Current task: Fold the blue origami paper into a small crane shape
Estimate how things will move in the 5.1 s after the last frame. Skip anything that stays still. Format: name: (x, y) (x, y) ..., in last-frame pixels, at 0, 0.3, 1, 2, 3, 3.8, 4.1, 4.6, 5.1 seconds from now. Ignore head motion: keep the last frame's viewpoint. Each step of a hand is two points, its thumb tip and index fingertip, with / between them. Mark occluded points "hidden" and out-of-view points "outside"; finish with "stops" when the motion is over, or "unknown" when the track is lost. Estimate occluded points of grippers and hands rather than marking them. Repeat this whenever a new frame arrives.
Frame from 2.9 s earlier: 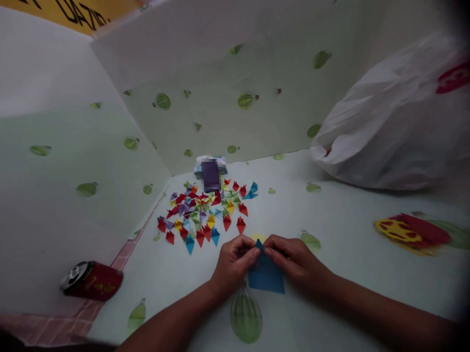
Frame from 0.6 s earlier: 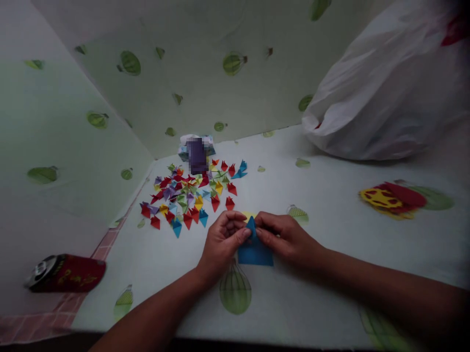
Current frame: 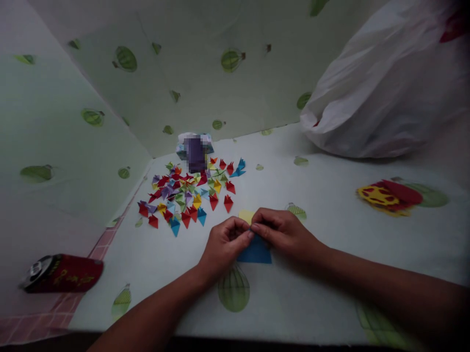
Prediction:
small folded blue origami paper: (253, 233) (253, 231) (246, 228) (244, 221) (249, 226) (249, 227) (249, 225) (253, 231) (247, 224)
left hand: (256, 233)/(250, 235) (253, 232)/(246, 243) (251, 226)/(244, 230) (245, 221)/(240, 222) (247, 226)/(247, 226) (246, 228)/(247, 232) (248, 227)/(245, 229) (253, 232)/(250, 235) (246, 227)/(246, 232)
right hand: (251, 226)/(258, 235) (252, 222)/(259, 235) (251, 235)/(258, 242) (251, 220)/(254, 229) (249, 225)/(254, 225) (252, 226)/(253, 226) (257, 226)/(250, 222) (258, 225)/(258, 231) (253, 228)/(253, 234)

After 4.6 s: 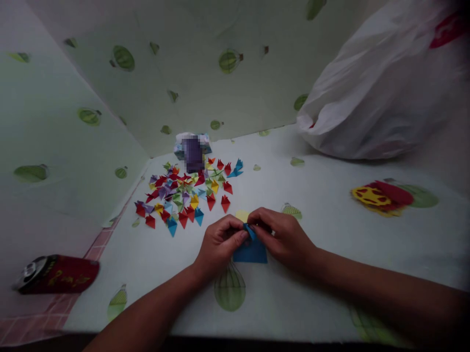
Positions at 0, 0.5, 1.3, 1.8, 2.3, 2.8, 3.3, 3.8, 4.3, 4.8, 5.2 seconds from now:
small folded blue origami paper: (249, 231) (243, 225) (245, 225) (246, 223) (244, 223) (246, 218) (248, 224) (245, 225) (249, 236) (249, 241) (251, 242)
left hand: (249, 233)/(246, 235) (242, 227)/(242, 233) (241, 228)/(244, 233) (240, 227)/(243, 231) (239, 227)/(242, 232) (237, 226)/(241, 229) (238, 227)/(242, 228) (240, 222)/(238, 220) (243, 224)/(244, 227) (246, 228)/(243, 226) (249, 231)/(245, 230)
right hand: (254, 226)/(254, 231) (248, 228)/(249, 234) (251, 226)/(251, 234) (253, 224)/(253, 231) (251, 224)/(250, 231) (253, 219)/(257, 226) (251, 224)/(257, 220) (246, 218)/(260, 235) (244, 223)/(254, 234) (243, 230)/(251, 233) (243, 236)/(253, 232)

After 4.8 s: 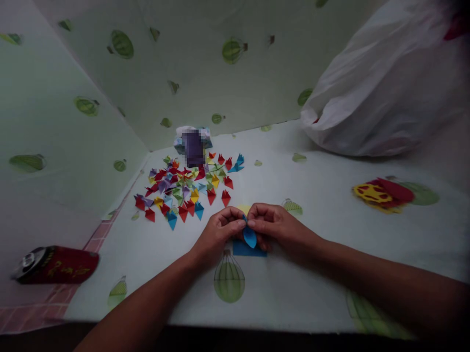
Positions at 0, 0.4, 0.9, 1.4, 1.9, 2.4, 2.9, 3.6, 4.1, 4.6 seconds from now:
small folded blue origami paper: (250, 235) (251, 236) (248, 235) (248, 234) (249, 232) (249, 232) (249, 231) (250, 236) (241, 219) (241, 218)
left hand: (247, 222)/(243, 221) (251, 225)/(246, 224) (249, 222)/(245, 221) (247, 219)/(244, 220) (248, 220)/(243, 221) (248, 219)/(243, 222) (248, 219)/(243, 222) (249, 222)/(243, 227) (234, 211)/(230, 215) (235, 215)/(231, 219)
right hand: (244, 224)/(252, 227) (245, 230)/(254, 226) (247, 228)/(255, 230) (247, 227)/(254, 228) (246, 224)/(252, 226) (246, 225)/(252, 227) (246, 223)/(252, 228) (251, 228)/(255, 233) (248, 216)/(252, 217) (249, 221)/(250, 227)

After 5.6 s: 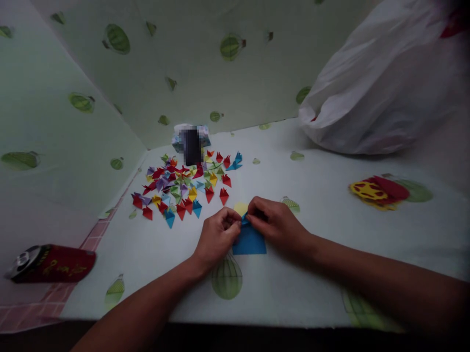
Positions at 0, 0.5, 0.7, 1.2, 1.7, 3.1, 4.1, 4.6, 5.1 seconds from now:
small folded blue origami paper: (245, 220) (245, 216) (245, 215) (247, 220) (244, 216) (246, 228) stops
left hand: (240, 223)/(240, 222) (244, 224)/(239, 221) (246, 223)/(239, 212) (246, 232)/(246, 222) (242, 224)/(236, 216) (243, 215)/(240, 218) (244, 218)/(239, 220) (243, 216)/(240, 223) (244, 215)/(241, 223)
right hand: (251, 216)/(253, 219) (244, 215)/(249, 213) (245, 213)/(250, 214) (252, 215)/(253, 217) (248, 214)/(248, 213) (245, 219)/(248, 223) (242, 216)/(247, 223) (242, 218)/(248, 225) (243, 220)/(249, 228)

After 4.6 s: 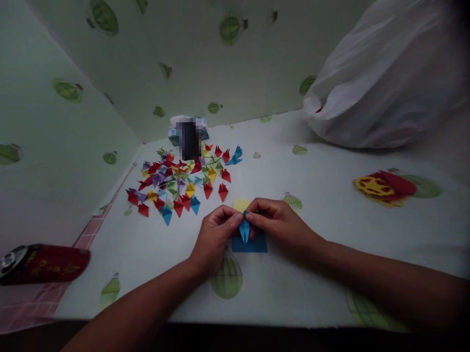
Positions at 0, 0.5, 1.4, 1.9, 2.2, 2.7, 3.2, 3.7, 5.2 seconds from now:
left hand: (244, 214)/(240, 220) (245, 213)/(241, 220) (246, 216)/(242, 223) (247, 217)/(242, 220) (251, 221)/(246, 223) (250, 218)/(244, 222) (245, 217)/(240, 211) (246, 220)/(239, 213) (245, 216)/(237, 205)

